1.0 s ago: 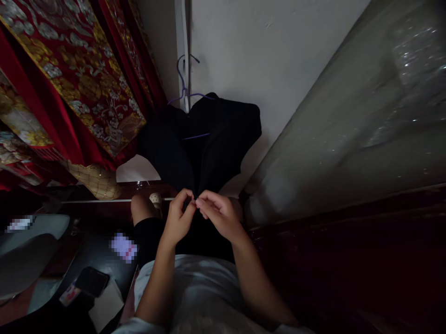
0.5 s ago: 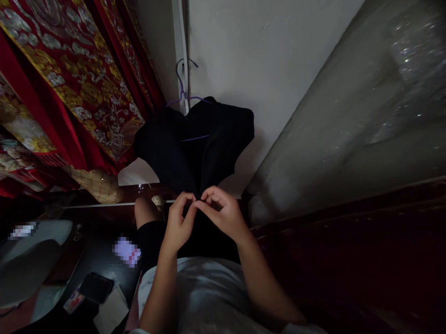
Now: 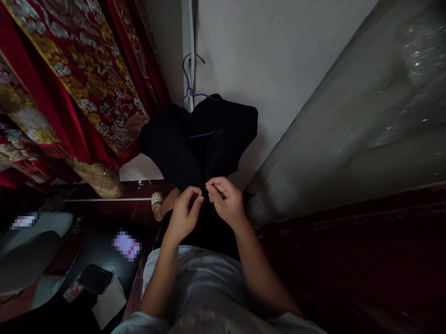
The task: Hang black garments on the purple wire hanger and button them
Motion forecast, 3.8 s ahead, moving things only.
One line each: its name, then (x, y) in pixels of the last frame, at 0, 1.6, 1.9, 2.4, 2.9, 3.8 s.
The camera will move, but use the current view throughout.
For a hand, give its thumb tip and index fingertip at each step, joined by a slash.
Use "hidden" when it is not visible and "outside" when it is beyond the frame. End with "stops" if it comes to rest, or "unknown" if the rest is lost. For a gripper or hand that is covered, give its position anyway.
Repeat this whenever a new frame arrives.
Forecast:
black garment: (200, 146) (192, 130) (189, 146) (192, 153) (192, 151) (199, 180)
left hand: (201, 196)/(202, 198) (167, 65)/(165, 77) (180, 94)/(181, 94) (185, 100)/(188, 99) (144, 150)/(143, 159) unknown

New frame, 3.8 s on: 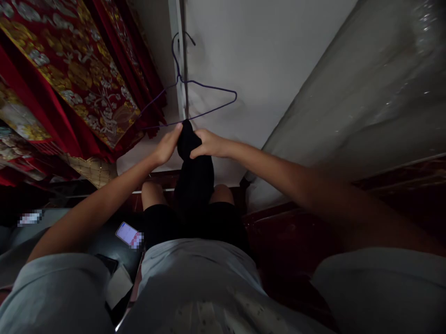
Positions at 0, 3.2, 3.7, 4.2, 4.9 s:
black garment: (194, 169) (191, 134) hidden hidden (193, 139)
purple wire hanger: (184, 93) (158, 80) hidden hidden (187, 79)
right hand: (185, 155)/(187, 146) (251, 57)/(227, 73) (194, 150)/(185, 139) unknown

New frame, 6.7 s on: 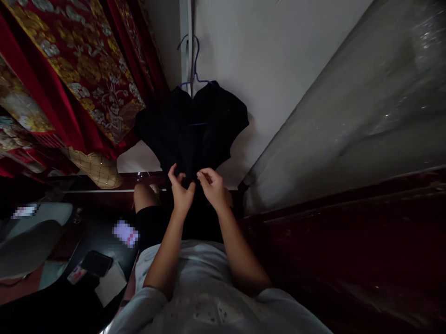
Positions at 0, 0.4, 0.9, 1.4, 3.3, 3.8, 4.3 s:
black garment: (193, 135) (200, 134) (201, 133) (200, 128) (216, 138) (190, 167) (197, 173)
left hand: (193, 181)/(178, 165) (198, 179)/(192, 174) (211, 175)/(213, 173) (209, 170)/(211, 170) (201, 125)/(189, 109) (158, 123)/(155, 133) (191, 169)/(197, 163)
right hand: (198, 172)/(197, 175) (204, 175)/(202, 176) (214, 170)/(213, 173) (203, 178)/(207, 172) (289, 108)/(277, 118) (227, 149)/(228, 157) (188, 139)/(177, 159)

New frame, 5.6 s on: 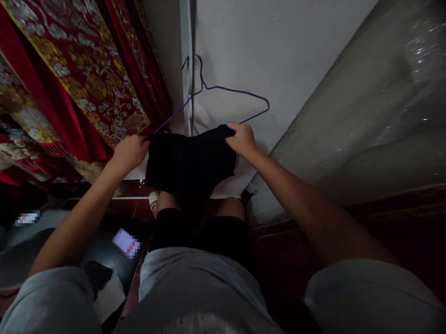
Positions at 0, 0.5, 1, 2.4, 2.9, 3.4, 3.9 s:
black garment: (190, 167) (191, 168) (197, 157) (199, 152) (225, 120) (160, 184) (188, 153)
purple wire hanger: (207, 100) (199, 103) (198, 101) (195, 95) (223, 37) (147, 135) (159, 95)
left hand: (151, 144)/(150, 147) (160, 120)/(169, 115) (152, 116)/(162, 110) (166, 94)/(155, 111) (176, 74)/(179, 71) (148, 137)/(146, 143) (127, 122)/(128, 112)

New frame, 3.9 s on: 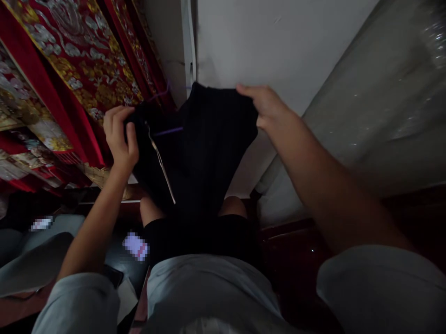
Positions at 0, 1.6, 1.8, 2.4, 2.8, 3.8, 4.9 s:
black garment: (197, 153) (186, 151) (189, 151) (200, 148) (200, 150) (200, 146) (201, 156)
purple wire hanger: (167, 98) (197, 109) stops
left hand: (137, 126)/(137, 116) (178, 169)/(189, 176) (178, 173)/(185, 183) (191, 178)/(182, 176) (188, 175)/(184, 181) (208, 194)/(209, 194) (186, 112)/(182, 115)

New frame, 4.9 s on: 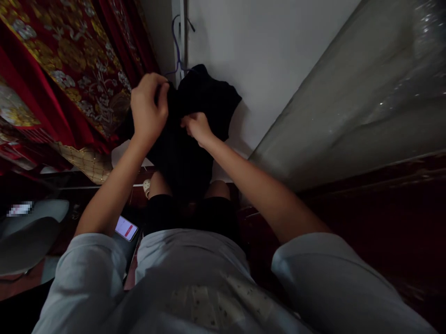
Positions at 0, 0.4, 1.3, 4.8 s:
black garment: (185, 137) (187, 130) (184, 167) (181, 100)
purple wire hanger: (179, 71) (179, 71) (179, 71) (113, 46)
left hand: (169, 87)/(164, 90) (132, 134)/(132, 137) unknown

